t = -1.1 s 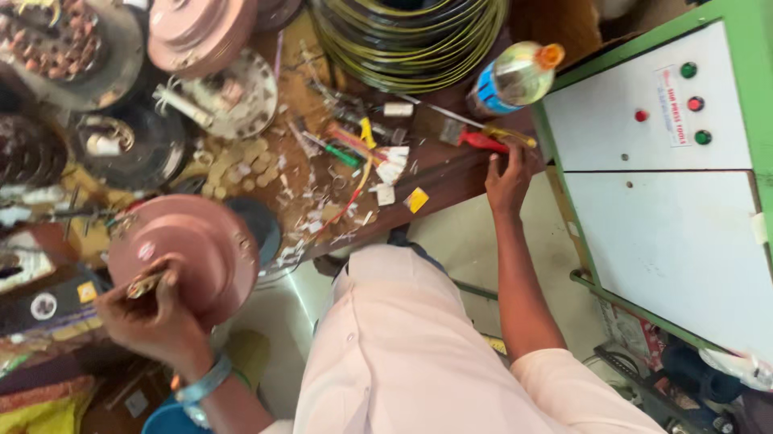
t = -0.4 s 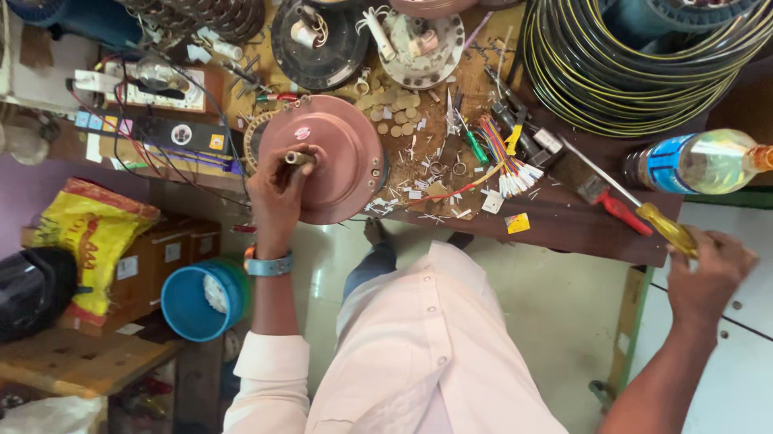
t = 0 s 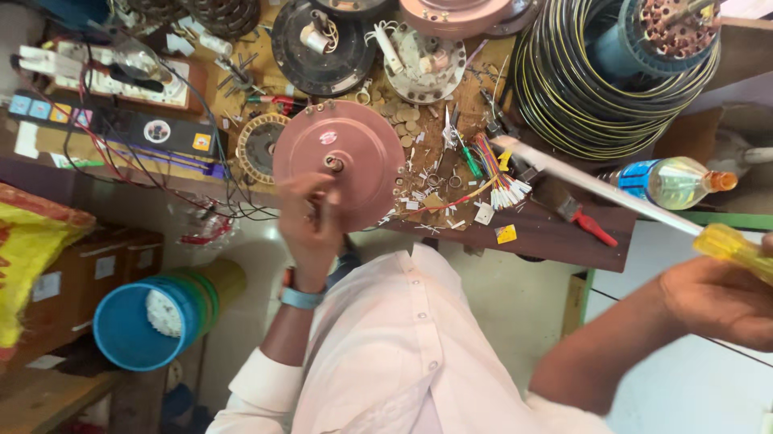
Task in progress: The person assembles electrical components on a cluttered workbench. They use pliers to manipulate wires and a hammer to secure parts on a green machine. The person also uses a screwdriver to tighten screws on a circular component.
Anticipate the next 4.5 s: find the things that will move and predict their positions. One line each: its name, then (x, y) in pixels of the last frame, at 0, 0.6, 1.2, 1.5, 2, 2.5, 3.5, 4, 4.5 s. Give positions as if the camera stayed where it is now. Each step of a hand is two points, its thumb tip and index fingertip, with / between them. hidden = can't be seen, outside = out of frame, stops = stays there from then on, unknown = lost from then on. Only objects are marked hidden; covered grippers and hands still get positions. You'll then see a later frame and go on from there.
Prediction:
yellow-handled screwdriver: (664, 218) (526, 171) (460, 168) (454, 156) (415, 149) (443, 161) (533, 193) (533, 234) (471, 248)
left hand: (340, 187)/(329, 174) (412, 192)/(406, 170) (410, 186)/(400, 181) (411, 186)/(401, 181) (370, 185)/(342, 160) (381, 173)/(347, 108) (364, 138)/(313, 108) (392, 217)/(390, 197) (404, 210)/(395, 201)
right hand: outside (644, 147)/(673, 144) (507, 138)/(536, 112) (497, 124)/(517, 89) (461, 117)/(446, 140) (597, 134)/(540, 128) (741, 189)/(678, 185) (732, 279)/(666, 261) (662, 345)/(573, 307)

